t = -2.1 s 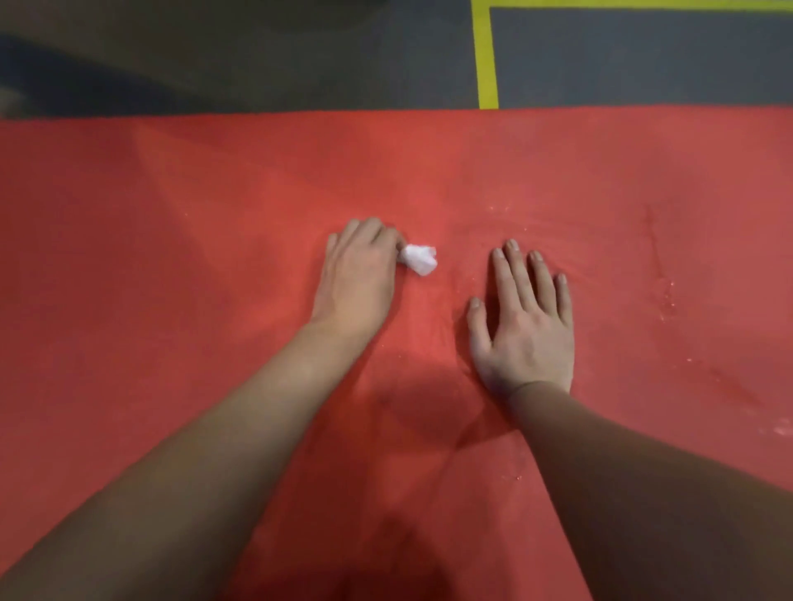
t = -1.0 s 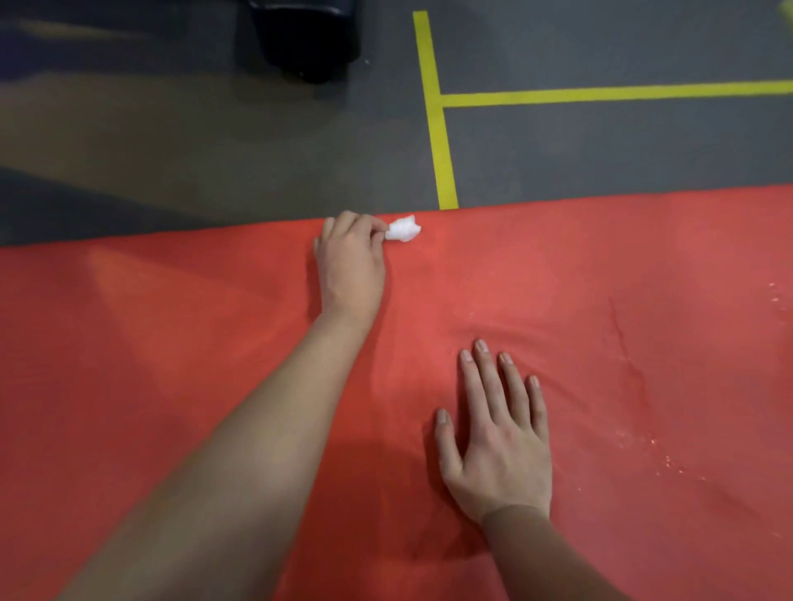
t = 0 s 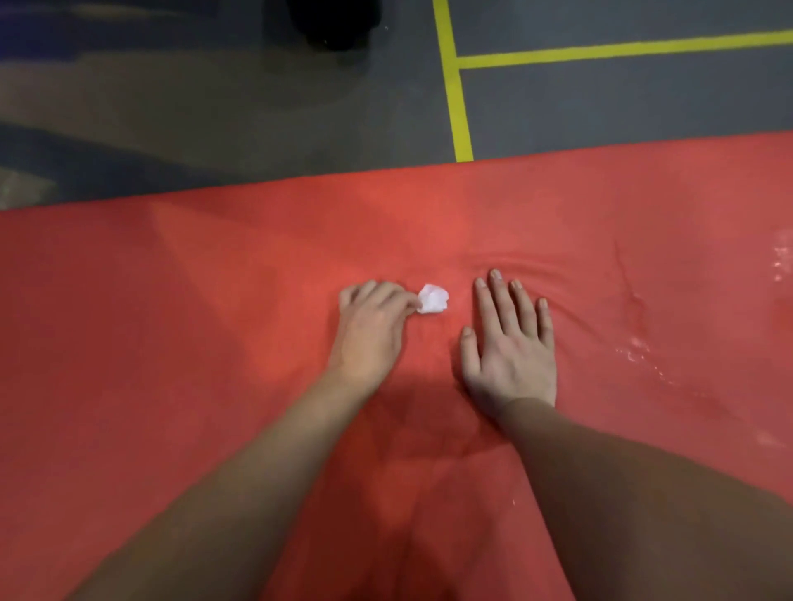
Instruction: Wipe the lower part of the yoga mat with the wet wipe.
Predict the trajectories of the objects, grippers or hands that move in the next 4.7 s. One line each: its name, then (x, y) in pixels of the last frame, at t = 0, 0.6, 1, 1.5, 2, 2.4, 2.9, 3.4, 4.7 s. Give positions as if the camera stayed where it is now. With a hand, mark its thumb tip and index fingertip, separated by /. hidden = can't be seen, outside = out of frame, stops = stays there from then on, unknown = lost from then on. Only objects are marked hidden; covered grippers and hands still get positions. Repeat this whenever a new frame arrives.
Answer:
crumpled white wet wipe: (429, 300) (447, 442) (406, 476) (408, 467) (428, 597) outside (448, 497) (440, 479) (404, 277)
left hand: (408, 307)/(415, 310) (427, 449)/(434, 446) (325, 479)/(317, 444) (317, 482)/(295, 432) (320, 482)/(293, 434) (320, 482)/(295, 434) (323, 480)/(295, 431) (342, 349)/(304, 305) (335, 336)/(303, 290)
right hand: (470, 333)/(486, 284) (467, 453)/(449, 398) (417, 484)/(428, 464) (426, 475)/(429, 473) outside/(449, 596) outside (476, 505)/(480, 505) (467, 473)/(456, 468) (426, 273)/(427, 275)

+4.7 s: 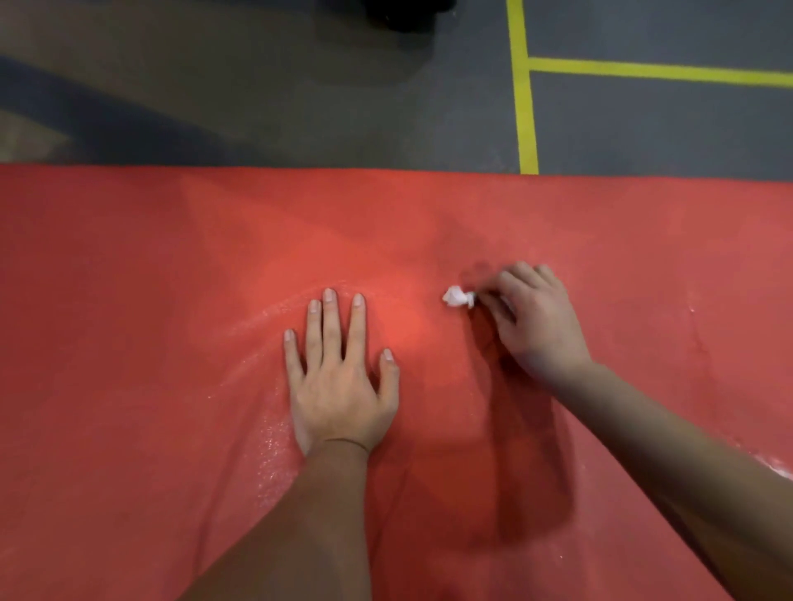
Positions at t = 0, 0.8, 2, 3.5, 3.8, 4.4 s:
crumpled white wet wipe: (461, 297) (470, 175) (482, 327) outside outside (559, 481)
left hand: (382, 354)/(350, 299) (381, 349)/(351, 293) (375, 331)/(346, 283) (444, 513)/(409, 448) (442, 507)/(408, 448) (439, 419)/(404, 388)
right hand: (488, 297)/(486, 297) (493, 178)/(494, 179) (509, 328)/(499, 324) outside outside (590, 496)/(584, 490)

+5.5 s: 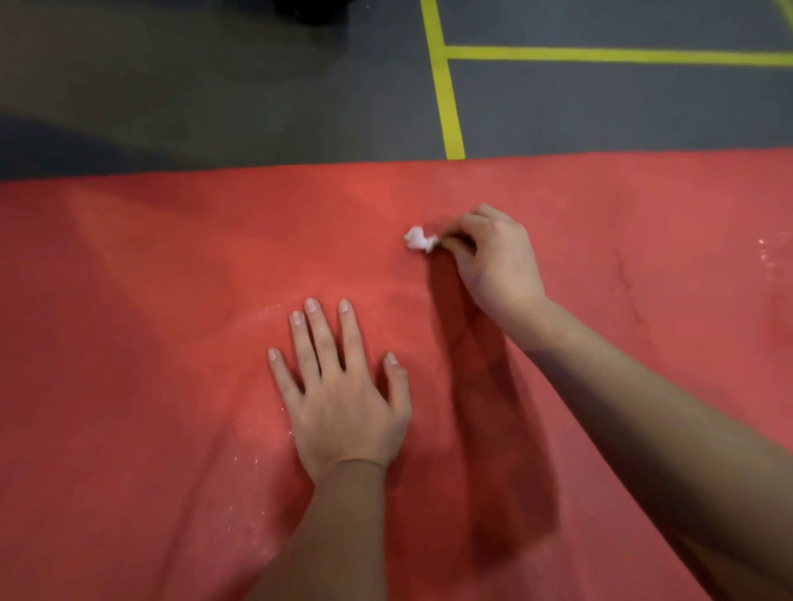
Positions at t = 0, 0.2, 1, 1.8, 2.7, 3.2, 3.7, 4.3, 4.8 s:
crumpled white wet wipe: (423, 240) (407, 185) (458, 289) (521, 474) outside outside outside outside outside
red yoga mat: (411, 390) (411, 390) (411, 390) (411, 390) (411, 390) (411, 390) (386, 400) (172, 363) (186, 430)
left hand: (384, 361)/(336, 307) (383, 357)/(335, 305) (382, 348)/(333, 297) (413, 344)/(336, 291) outside outside outside outside outside
right hand: (448, 247)/(443, 246) (437, 184)/(428, 187) (486, 294)/(481, 293) (552, 482)/(542, 480) outside outside outside outside outside

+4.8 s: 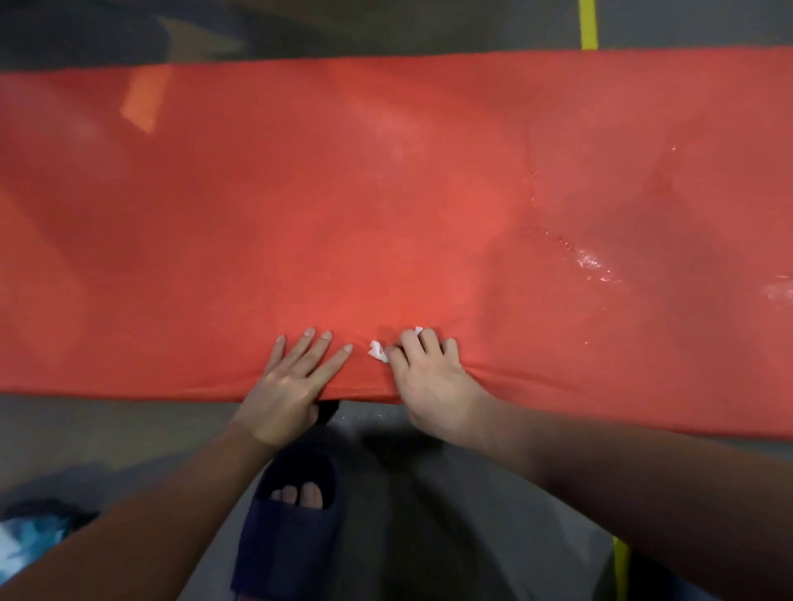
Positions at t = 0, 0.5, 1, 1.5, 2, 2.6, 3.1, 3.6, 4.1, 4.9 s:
crumpled white wet wipe: (382, 352) (413, 365) (402, 355) (387, 276) (394, 151) (379, 101) (395, 72) (414, 63) (405, 126) (395, 243)
left hand: (289, 423)/(344, 349) (351, 348)/(346, 318) (358, 288)/(346, 288) (356, 199)/(346, 174) (358, 160)/(341, 131) (357, 158)/(341, 128) (356, 156)/(341, 126) (354, 155)/(341, 127) (355, 145)/(343, 118) (378, 252)/(364, 204)
right hand: (423, 401)/(406, 353) (425, 361)/(414, 354) (411, 349)/(417, 352) (399, 274)/(404, 279) (406, 147)/(410, 153) (392, 98)/(392, 102) (410, 73)/(409, 77) (430, 63)/(431, 68) (422, 128)/(421, 132) (416, 247)/(410, 244)

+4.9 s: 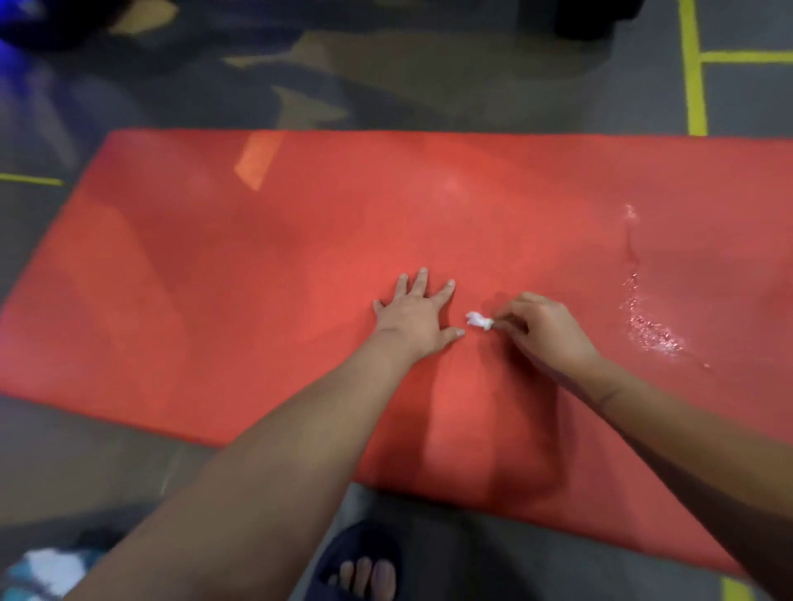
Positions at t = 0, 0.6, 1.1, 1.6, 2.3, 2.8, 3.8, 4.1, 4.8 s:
crumpled white wet wipe: (481, 321) (477, 388) (469, 484) (493, 459) (492, 352) (511, 263) (505, 179) (510, 149) (535, 139)
left hand: (463, 329)/(452, 277) (452, 395)/(447, 334) (452, 401)/(447, 342) (446, 383)/(443, 342) (446, 295)/(436, 269) (466, 241)/(456, 211) (471, 237)/(461, 204) (470, 236)/(461, 204) (469, 230)/(461, 202)
right hand: (503, 328)/(498, 324) (492, 392)/(496, 395) (491, 490)/(494, 492) (511, 459)/(520, 460) (509, 351)/(514, 357) (529, 264)/(529, 269) (525, 174)/(522, 179) (532, 149)/(529, 154) (553, 141)/(554, 141)

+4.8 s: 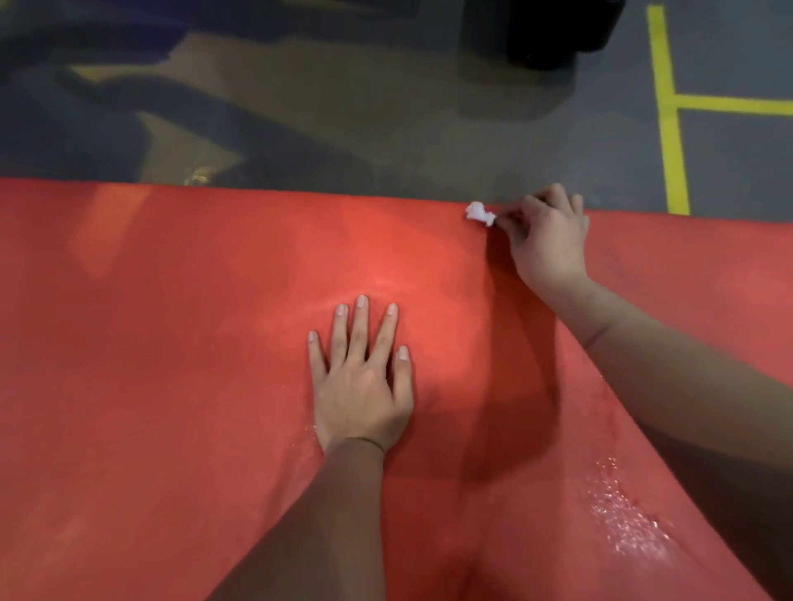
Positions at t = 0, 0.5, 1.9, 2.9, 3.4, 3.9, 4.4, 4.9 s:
crumpled white wet wipe: (482, 214) (481, 292) (450, 557) outside outside (472, 483) (475, 471) (490, 314)
left hand: (397, 352)/(386, 306) (397, 348)/(386, 305) (395, 542)/(387, 474) (393, 535)/(385, 473) (391, 537)/(385, 475) (397, 536)/(381, 480) (425, 404)/(403, 353) (425, 404)/(403, 352)
right hand: (505, 220)/(507, 218) (503, 300)/(501, 299) (475, 562)/(475, 564) outside outside (502, 494)/(510, 489) (499, 470)/(495, 464) (510, 319)/(508, 318)

